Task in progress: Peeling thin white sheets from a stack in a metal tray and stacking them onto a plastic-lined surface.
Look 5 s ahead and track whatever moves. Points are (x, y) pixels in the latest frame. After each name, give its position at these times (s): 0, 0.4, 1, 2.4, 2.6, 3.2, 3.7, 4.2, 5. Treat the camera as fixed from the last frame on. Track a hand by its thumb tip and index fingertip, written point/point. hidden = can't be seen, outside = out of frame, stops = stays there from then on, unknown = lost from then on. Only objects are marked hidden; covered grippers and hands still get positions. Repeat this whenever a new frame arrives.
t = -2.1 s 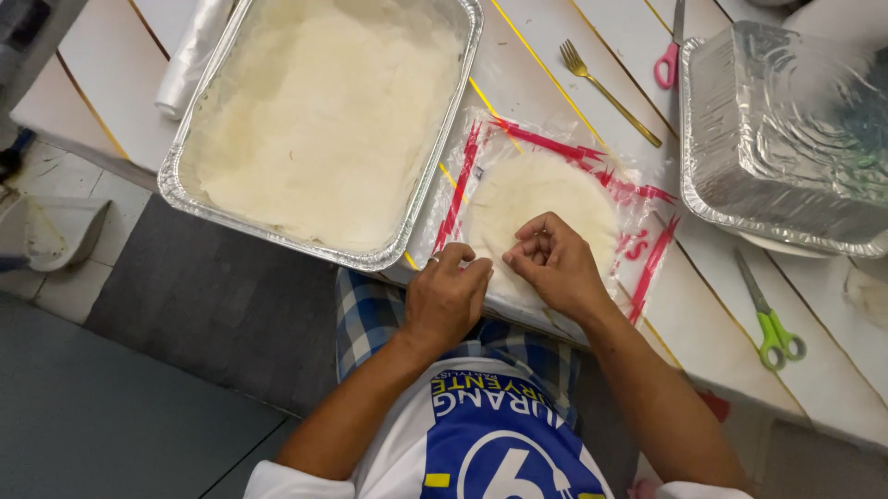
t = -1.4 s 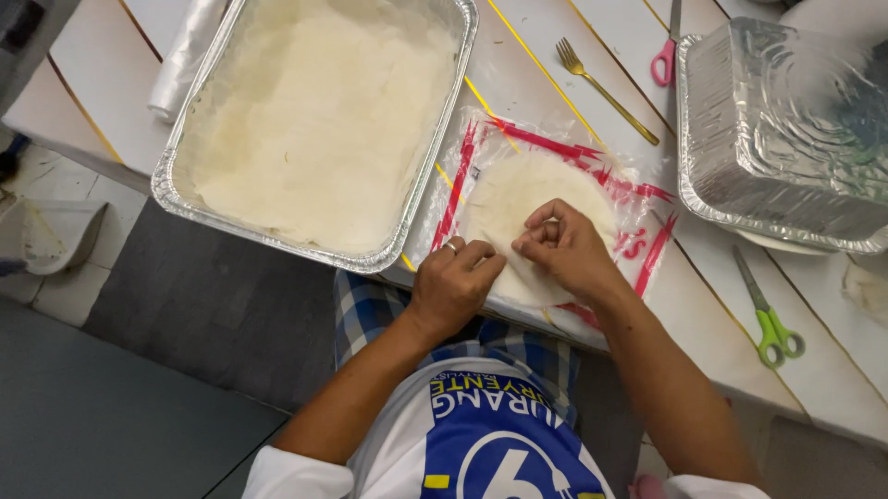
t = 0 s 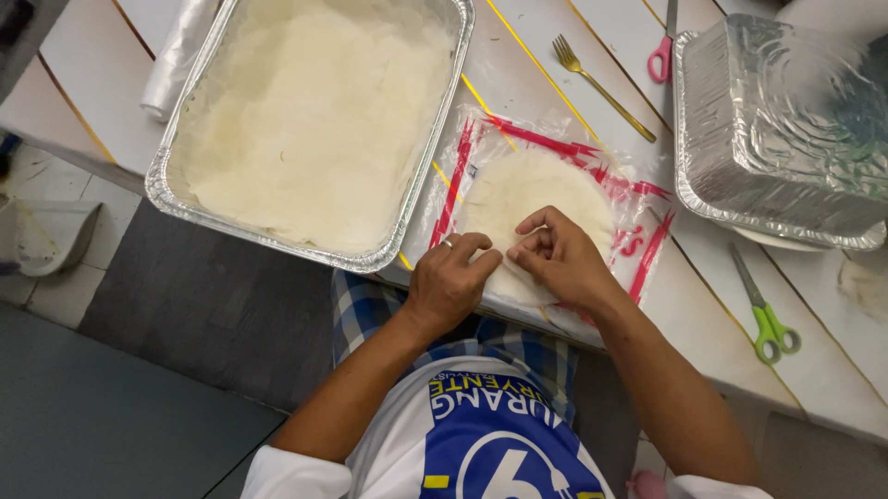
thin round white wrapper sheet: (530, 216) (530, 217) (534, 215) (537, 218) (538, 217) (545, 218) (549, 228) (551, 225) (555, 224)
left hand: (484, 253)/(495, 262) (489, 260)/(495, 262) (502, 255)/(509, 260) (521, 265)/(518, 272) (519, 263)/(519, 269) (535, 254)/(538, 235) (539, 263)/(541, 257) (560, 263)/(561, 258) (573, 262)/(581, 259)
right hand: (515, 257)/(518, 232) (526, 246)/(526, 225) (527, 271)/(524, 240) (539, 256)/(532, 232) (543, 272)/(541, 239) (554, 257)/(549, 243) (568, 286)/(592, 277) (589, 271)/(595, 252) (584, 262)/(616, 248)

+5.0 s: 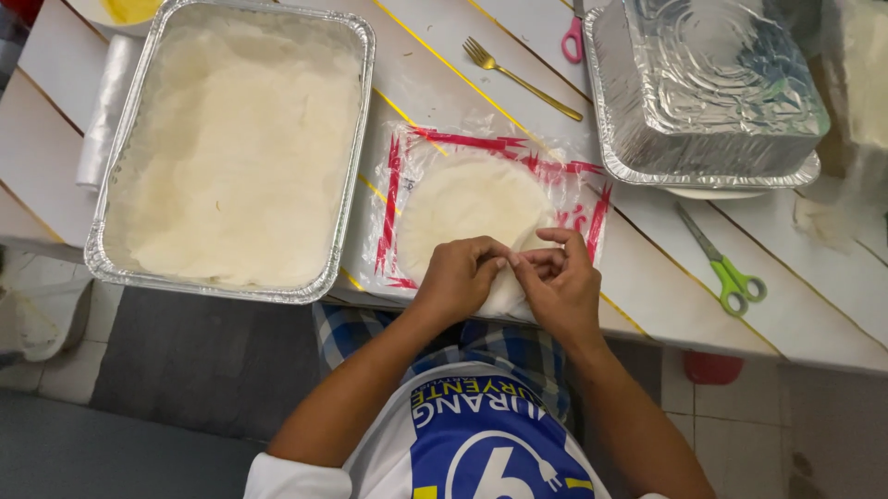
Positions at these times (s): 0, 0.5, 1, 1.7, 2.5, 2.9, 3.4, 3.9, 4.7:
left hand: (502, 258)/(510, 253) (495, 255)/(502, 249) (500, 251)/(501, 250) (496, 251)/(497, 254) (506, 246)/(505, 248) (500, 241)/(499, 243) (514, 239)/(511, 238) (506, 236)/(503, 235) (421, 269)/(428, 255)
right hand: (511, 256)/(541, 236) (517, 263)/(538, 244) (518, 265)/(541, 248) (518, 259)/(537, 243) (525, 254)/(540, 240) (527, 254)/(544, 241) (528, 256)/(546, 243) (524, 264)/(545, 247) (501, 266)/(503, 263)

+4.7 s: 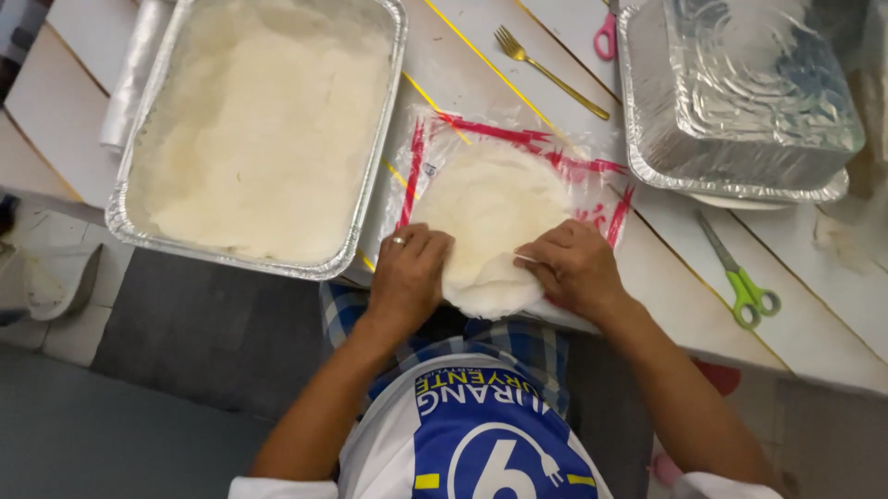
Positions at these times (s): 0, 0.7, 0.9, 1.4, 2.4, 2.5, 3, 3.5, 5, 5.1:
left hand: (441, 255)/(449, 240) (465, 271)/(441, 258) (456, 256)/(439, 252) (456, 243)/(450, 246) (451, 243)/(447, 251) (450, 244)/(446, 250) (452, 248)/(448, 255) (453, 235)/(448, 242) (448, 232)/(447, 244) (460, 237)/(444, 236)
right hand: (521, 257)/(524, 254) (478, 261)/(487, 258) (473, 251)/(481, 247) (470, 252)/(472, 255) (471, 237)/(478, 244) (476, 232)/(481, 241) (461, 232)/(470, 231) (469, 234)/(471, 243) (488, 212)/(494, 233) (483, 217)/(490, 233)

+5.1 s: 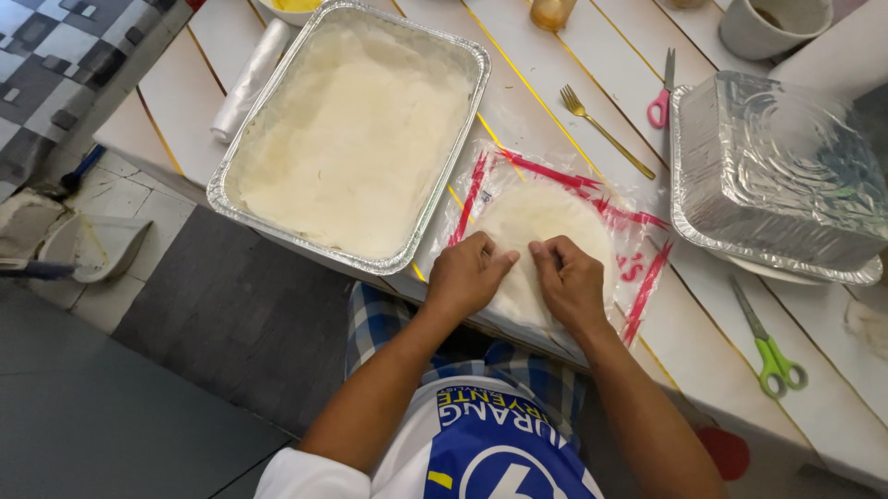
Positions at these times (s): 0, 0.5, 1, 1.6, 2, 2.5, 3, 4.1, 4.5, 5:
left hand: (512, 257)/(494, 256) (516, 296)/(522, 276) (521, 310)/(519, 281) (521, 308)/(520, 283) (521, 297)/(516, 273) (518, 296)/(511, 273) (517, 287)/(507, 261) (514, 281)/(507, 250) stops
right hand: (535, 243)/(538, 259) (519, 279)/(528, 265) (521, 283)/(529, 271) (541, 268)/(548, 272) (519, 264)/(528, 254) (527, 246)/(534, 255) (514, 248)/(524, 240) (518, 237)/(527, 245) (526, 234)/(534, 248) (523, 242)/(530, 240)

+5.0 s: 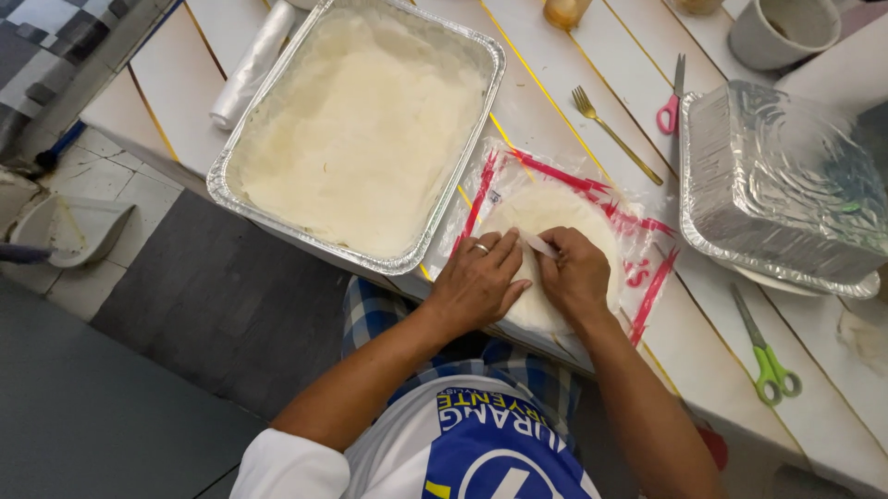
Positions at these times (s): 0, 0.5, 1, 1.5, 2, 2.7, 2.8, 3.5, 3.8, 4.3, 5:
left hand: (530, 282)/(523, 246) (530, 280)/(521, 247) (532, 281)/(527, 252) (531, 279)/(524, 253) (529, 281)/(526, 249) (537, 289)/(525, 248) (537, 296)/(530, 262) (537, 296)/(530, 274) (535, 296)/(529, 274) (536, 297)/(530, 276) (548, 303)/(568, 243)
right hand: (534, 244)/(541, 241) (538, 238)/(544, 244) (532, 250)/(535, 244) (547, 246)/(542, 245) (535, 244)/(540, 235) (549, 285)/(560, 283) (552, 283)/(560, 285) (564, 269)/(570, 271) (555, 297)/(569, 294) (568, 282)/(576, 288) (572, 276)/(577, 277)

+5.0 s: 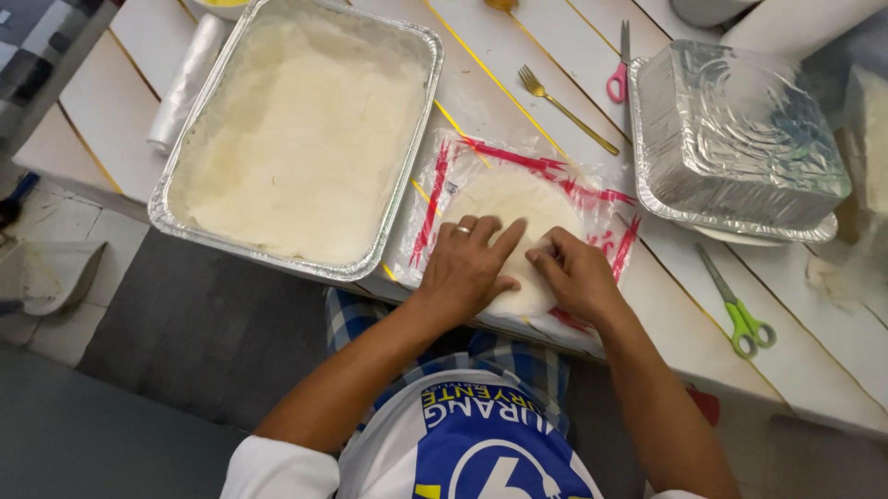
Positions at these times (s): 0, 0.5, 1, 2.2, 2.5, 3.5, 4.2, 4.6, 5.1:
left hand: (513, 285)/(522, 223) (527, 269)/(531, 261) (527, 258)/(527, 246) (533, 307)/(529, 291) (533, 305)/(527, 295) (532, 308)/(534, 294) (527, 305)/(530, 290) (530, 280)/(524, 255) (520, 251)/(513, 241)
right hand: (533, 255)/(539, 256) (544, 288)/(550, 251) (540, 276)/(549, 267) (537, 254)/(540, 253) (540, 245)/(541, 246) (522, 229)/(527, 232) (541, 269)/(536, 258) (540, 287)/(552, 269) (548, 276)/(555, 266)

